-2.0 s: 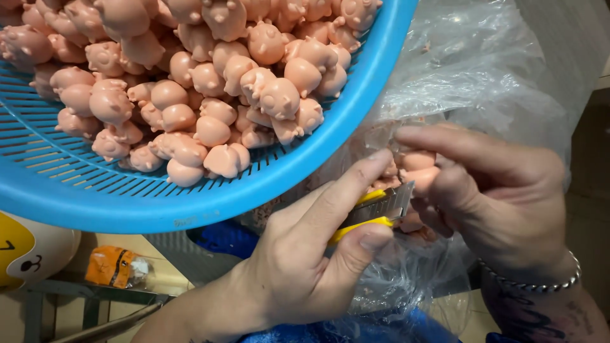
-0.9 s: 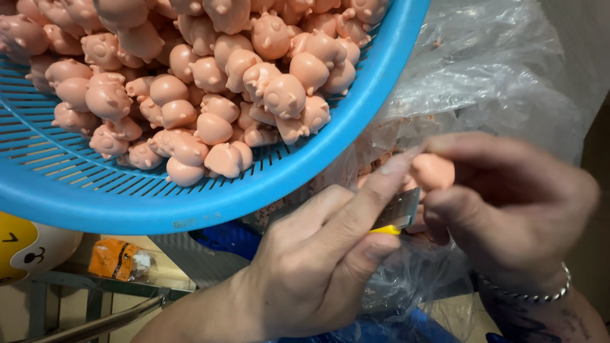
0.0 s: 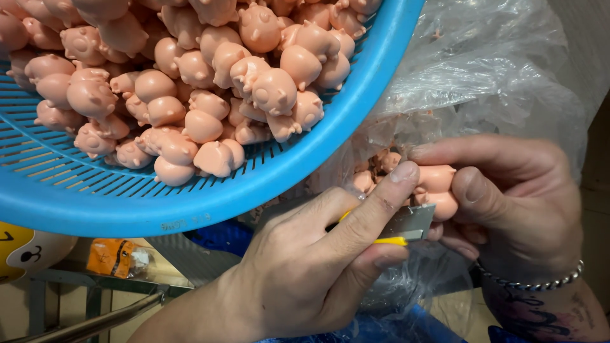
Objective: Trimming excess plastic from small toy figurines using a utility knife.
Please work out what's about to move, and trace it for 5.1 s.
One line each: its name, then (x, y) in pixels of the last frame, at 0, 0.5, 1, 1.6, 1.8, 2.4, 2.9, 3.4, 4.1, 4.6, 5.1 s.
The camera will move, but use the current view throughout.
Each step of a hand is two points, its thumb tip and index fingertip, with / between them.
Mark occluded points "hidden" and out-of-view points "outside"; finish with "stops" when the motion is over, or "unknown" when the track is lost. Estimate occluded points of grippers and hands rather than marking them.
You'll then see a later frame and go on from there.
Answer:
yellow utility knife: (393, 227) (391, 225) (394, 268) (388, 236) (387, 218) (394, 207) (393, 204) (400, 215) (400, 217) (403, 222) (400, 224)
pink toy figurine: (436, 191) (438, 198) (446, 144) (279, 15) stops
pink toy figurine: hidden hidden hidden (445, 148) (445, 163) (431, 175) (438, 181) (439, 181) (440, 188) (441, 193) (444, 189)
left hand: (398, 250)/(404, 176) (390, 251)/(411, 182) (393, 301)/(411, 196) (392, 265)/(402, 175) (396, 250)/(394, 156) (398, 229)/(403, 156) (389, 232)/(398, 161) (404, 244)/(408, 169) (403, 238)/(418, 166) (398, 243)/(422, 177) (395, 248)/(419, 168)
right hand: (467, 183)/(428, 155) (466, 188)/(431, 158) (478, 163)/(451, 110) (464, 172)/(422, 114) (440, 201)/(437, 126) (433, 209)/(445, 152) (437, 210)/(457, 156) (471, 161)/(429, 149) (474, 182)/(434, 159) (472, 184)/(438, 162) (481, 177)/(440, 157)

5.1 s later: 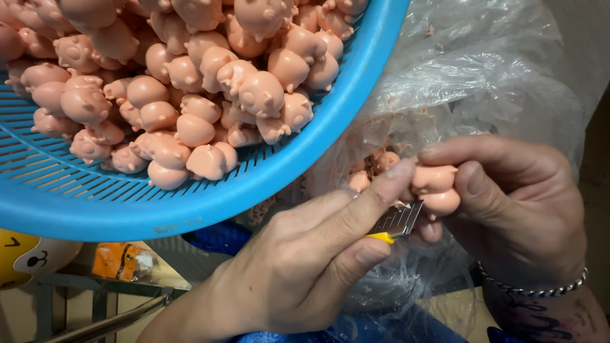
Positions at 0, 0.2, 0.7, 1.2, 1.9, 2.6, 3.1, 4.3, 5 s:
yellow utility knife: (387, 226) (364, 209) (388, 223) (354, 186) (360, 189) (356, 244) (347, 231) (387, 232) (393, 233)
pink toy figurine: (436, 190) (455, 135) hidden hidden hidden hidden hidden hidden hidden
pink toy figurine: hidden hidden hidden hidden hidden hidden (388, 190) (438, 194) (437, 209)
handful of pink figurines: hidden hidden hidden (392, 162) (469, 154) (426, 213) (442, 187) (487, 211) (486, 226)
clear plastic bag: (448, 116) (448, 116) (448, 116) (440, 145) (433, 145) (447, 131) stops
left hand: (383, 250)/(406, 169) (366, 237)/(362, 154) (388, 240)/(397, 171) (358, 214)/(350, 149) (364, 208)/(360, 144) (384, 220)/(376, 181) (376, 208)/(360, 145) (401, 251)/(400, 179) (398, 252)/(412, 198)
right hand: (472, 178)/(431, 158) (490, 149)/(475, 91) (400, 251)/(420, 220) (367, 193)/(367, 155) (514, 119)/(455, 121) (423, 168)/(374, 154) (409, 218)/(379, 169) (428, 220)/(432, 170) (426, 222)/(430, 183)

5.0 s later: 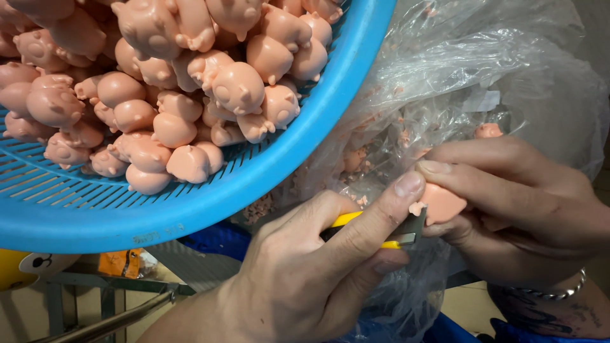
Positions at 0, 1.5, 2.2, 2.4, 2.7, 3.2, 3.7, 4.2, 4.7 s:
yellow utility knife: (389, 232) (387, 232) (389, 229) (391, 228) (390, 228) (391, 233) (392, 233) (359, 247) (325, 261)
pink toy figurine: (438, 203) (431, 188) (429, 187) (429, 188) (430, 193) (431, 196) (434, 207) (457, 140) hidden
handful of pink figurines: (492, 221) (464, 230) (463, 229) (463, 229) (463, 230) (466, 229) (467, 235) (489, 204) (445, 240)
left hand: (395, 253)/(409, 194) (403, 252)/(400, 177) (403, 247)/(397, 178) (405, 247)/(397, 174) (402, 248)/(396, 175) (396, 254)/(392, 178) (391, 261)/(410, 187) (368, 278)/(363, 176) (398, 295)/(348, 186)
right hand: (428, 217)/(431, 176) (464, 173)/(415, 152) (462, 170)/(412, 154) (462, 173)/(415, 155) (459, 180)/(415, 164) (461, 188)/(418, 163) (468, 199)/(430, 171) (506, 144)/(456, 88) (463, 152)/(390, 98)

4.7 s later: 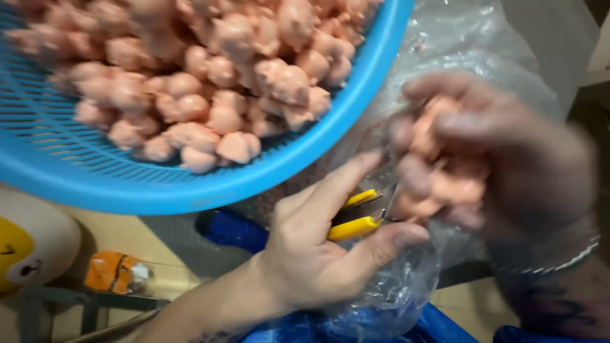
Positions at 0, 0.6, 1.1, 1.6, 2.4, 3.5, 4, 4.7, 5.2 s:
yellow utility knife: (358, 213) (349, 207) (385, 185) (389, 185) (388, 185) (389, 194) (392, 198) stops
pink toy figurine: (431, 126) (383, 171) (417, 167) (417, 172) (417, 175) (425, 172) (429, 180) (429, 190) (459, 93)
handful of pink figurines: (450, 186) (440, 176) (464, 179) (463, 184) (465, 192) (458, 171) (467, 175) (471, 179) (543, 97)
left hand: (415, 236)/(376, 156) (379, 184)/(361, 160) (392, 202)/(391, 136) (396, 204)/(396, 146) (399, 204)/(398, 151) (400, 215)/(398, 155) (399, 218)/(402, 159) (397, 220)/(409, 167) (394, 221)/(397, 152)
right hand: (460, 124)/(411, 88) (414, 218)/(394, 155) (422, 194)/(404, 155) (416, 197)/(409, 158) (411, 195)/(410, 152) (447, 160)/(406, 144) (445, 174)/(409, 150) (443, 187)/(410, 161) (491, 105)/(451, 80)

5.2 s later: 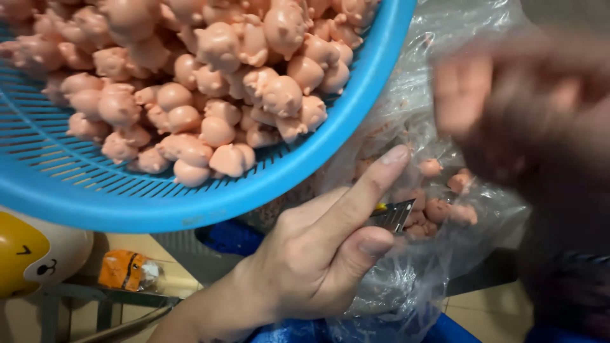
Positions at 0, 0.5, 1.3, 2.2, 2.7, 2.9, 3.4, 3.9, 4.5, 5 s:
yellow utility knife: (383, 218) (370, 219) (382, 208) (384, 193) (392, 198) (391, 192) (389, 187) stops
pink toy figurine: hidden (429, 143) (411, 144) (419, 168) (425, 178) (418, 178) (422, 155) (419, 154) (419, 154) (413, 150)
handful of pink figurines: (558, 97) (475, 190) (445, 177) (451, 185) (460, 195) (454, 198) (465, 174) stops
left hand: (387, 241)/(390, 163) (384, 243)/(379, 151) (399, 233)/(406, 157) (390, 210)/(388, 153) (401, 219)/(396, 166) (396, 209)/(395, 161) (399, 209)/(392, 144) (398, 210)/(397, 145) (395, 209)/(398, 145) (393, 208)/(392, 144)
right hand: (497, 107)/(453, 78) (458, 149)/(398, 116) (438, 155)/(402, 103) (408, 204)/(396, 152) (412, 210)/(407, 160) (405, 206)/(406, 157) (422, 188)/(427, 132) (415, 184)/(421, 137) (415, 183)/(421, 138) (416, 182)/(423, 123)

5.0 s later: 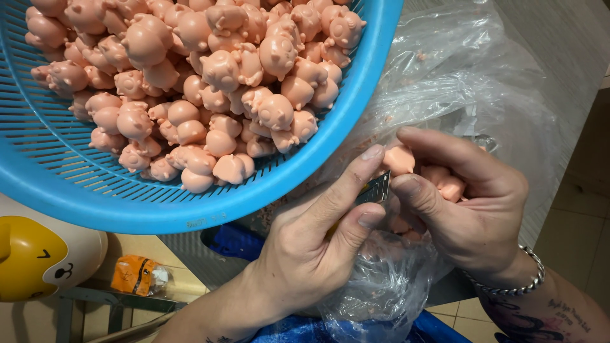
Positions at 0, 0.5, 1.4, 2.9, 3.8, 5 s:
yellow utility knife: (370, 194) (369, 199) (373, 205) (375, 208) (332, 222) (333, 221)
pink toy figurine: (398, 160) (410, 160) (403, 176) (401, 186) (391, 211) (378, 138)
handful of pink figurines: (443, 183) (446, 196) (445, 197) (450, 199) (442, 199) (467, 143)
left hand: (375, 214)/(374, 155) (380, 222)/(377, 157) (382, 225)/(379, 163) (378, 230)/(378, 168) (377, 238)/(389, 180) (367, 223)/(351, 146)
right hand: (401, 190)/(407, 135) (445, 158)/(418, 131) (431, 169)/(404, 147) (427, 177)/(401, 157) (414, 203)/(391, 191) (393, 146)/(392, 108)

